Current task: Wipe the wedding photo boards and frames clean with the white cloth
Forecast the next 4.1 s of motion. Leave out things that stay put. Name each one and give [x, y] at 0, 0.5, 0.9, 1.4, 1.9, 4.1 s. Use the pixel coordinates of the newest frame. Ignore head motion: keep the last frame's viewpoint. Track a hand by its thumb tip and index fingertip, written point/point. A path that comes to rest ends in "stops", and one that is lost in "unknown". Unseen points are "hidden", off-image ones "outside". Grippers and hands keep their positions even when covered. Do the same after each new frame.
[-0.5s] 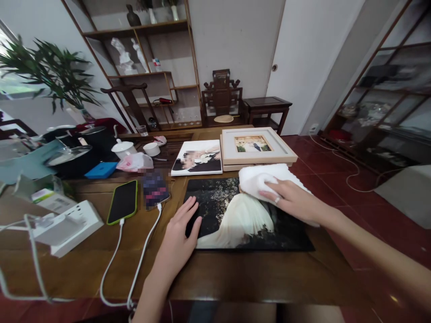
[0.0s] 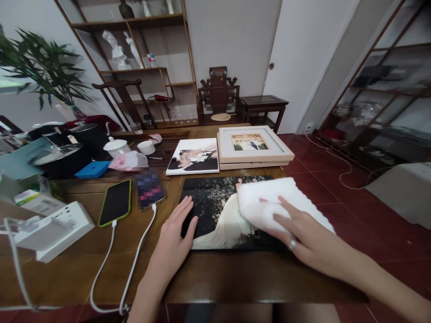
white cloth: [277, 205] [271, 201] [268, 189] [264, 222] [252, 197] [385, 263]
large wedding photo board with white back and stand: [241, 214] [242, 214] [241, 215] [241, 213] [240, 214] [318, 149]
left hand: [197, 218]/[196, 203] [197, 219]/[197, 204] [197, 218]/[196, 203] [197, 219]/[199, 204] [196, 219]/[197, 204] [198, 224]/[182, 202]
right hand: [273, 231]/[268, 233] [271, 217]/[270, 224] [264, 199]/[270, 211] [262, 253]/[254, 250] [238, 213]/[233, 213] [367, 180]/[374, 159]

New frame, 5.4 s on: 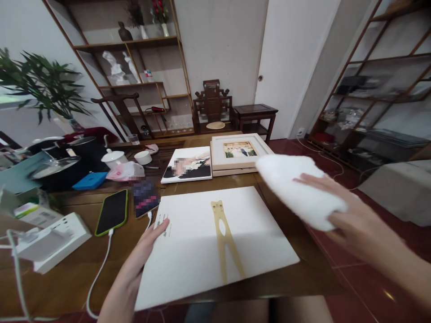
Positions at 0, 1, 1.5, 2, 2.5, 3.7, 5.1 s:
white cloth: hidden [266, 207] [259, 200] [267, 220] [261, 206] [280, 247] [234, 196]
large wedding photo board with white back and stand: [219, 238] [228, 225] [228, 224] stops
left hand: [175, 219]/[175, 216] [188, 226]/[181, 210] [185, 226]/[185, 209] [185, 227]/[185, 210] [181, 225]/[186, 210] [184, 223]/[190, 207] [184, 224]/[188, 208]

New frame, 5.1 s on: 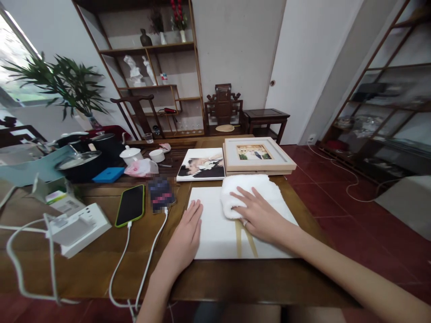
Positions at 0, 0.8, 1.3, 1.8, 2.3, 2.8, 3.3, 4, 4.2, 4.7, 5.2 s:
white cloth: [251, 196] [237, 193] [241, 242] [228, 199] [240, 222] [214, 188] [273, 196] [271, 190] [271, 192] [294, 242] [272, 196]
left hand: [201, 221]/[204, 206] [201, 221]/[204, 206] [199, 221]/[204, 206] [195, 213]/[199, 200] [202, 222]/[205, 209] stops
right hand: [246, 220]/[232, 214] [228, 214]/[217, 208] [233, 288]/[226, 279] [217, 224]/[208, 217] [236, 259]/[224, 250] [208, 203]/[202, 205] [275, 219]/[263, 217] [268, 211]/[256, 207] [270, 215]/[256, 212] [319, 287]/[291, 282] [272, 220]/[258, 215]

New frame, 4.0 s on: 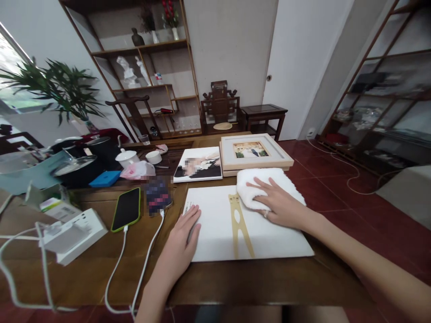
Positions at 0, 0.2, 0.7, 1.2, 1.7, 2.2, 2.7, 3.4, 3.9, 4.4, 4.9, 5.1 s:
white cloth: [267, 188] [267, 191] [291, 241] [269, 195] [281, 236] [259, 200] [262, 229] [259, 248] [236, 193] [244, 262] [228, 191] [229, 211]
right hand: [265, 210]/[253, 206] [267, 214]/[253, 211] [317, 286]/[288, 282] [269, 219]/[255, 214] [305, 276]/[282, 275] [251, 224]/[239, 217] [263, 267]/[246, 259] [246, 294]/[242, 289] [230, 216]/[219, 209] [221, 306]/[216, 287] [219, 212]/[209, 206] [221, 245]/[211, 237]

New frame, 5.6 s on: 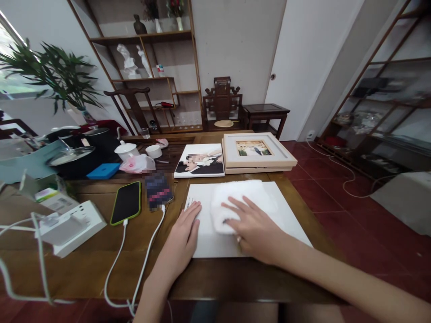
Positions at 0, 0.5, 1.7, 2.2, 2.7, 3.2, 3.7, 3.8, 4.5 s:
white cloth: [242, 206] [221, 239] [274, 192] [286, 220] [277, 200] [281, 211] [291, 233] [301, 255] [262, 203]
left hand: [200, 220]/[203, 206] [180, 216]/[183, 194] [201, 223]/[202, 206] unknown
right hand: [236, 237]/[223, 227] [206, 282]/[201, 274] [276, 216]/[265, 216] [295, 253]/[277, 251] [278, 229]/[265, 226] [287, 243]/[270, 241] [287, 265]/[268, 258] [307, 295]/[282, 288] [252, 230]/[241, 223]

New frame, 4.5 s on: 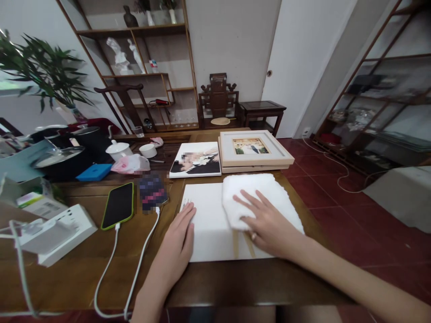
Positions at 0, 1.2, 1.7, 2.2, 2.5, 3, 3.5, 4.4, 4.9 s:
white cloth: [260, 203] [257, 258] [236, 185] [243, 262] [229, 193] [232, 227] [233, 192] [231, 198] [232, 184]
right hand: [250, 231]/[238, 224] [236, 303]/[236, 294] [223, 202]/[216, 199] [217, 303]/[213, 277] [216, 216]/[208, 209] [215, 267]/[208, 253] [223, 216]/[215, 206] [222, 222]/[214, 216] [221, 196]/[220, 196]

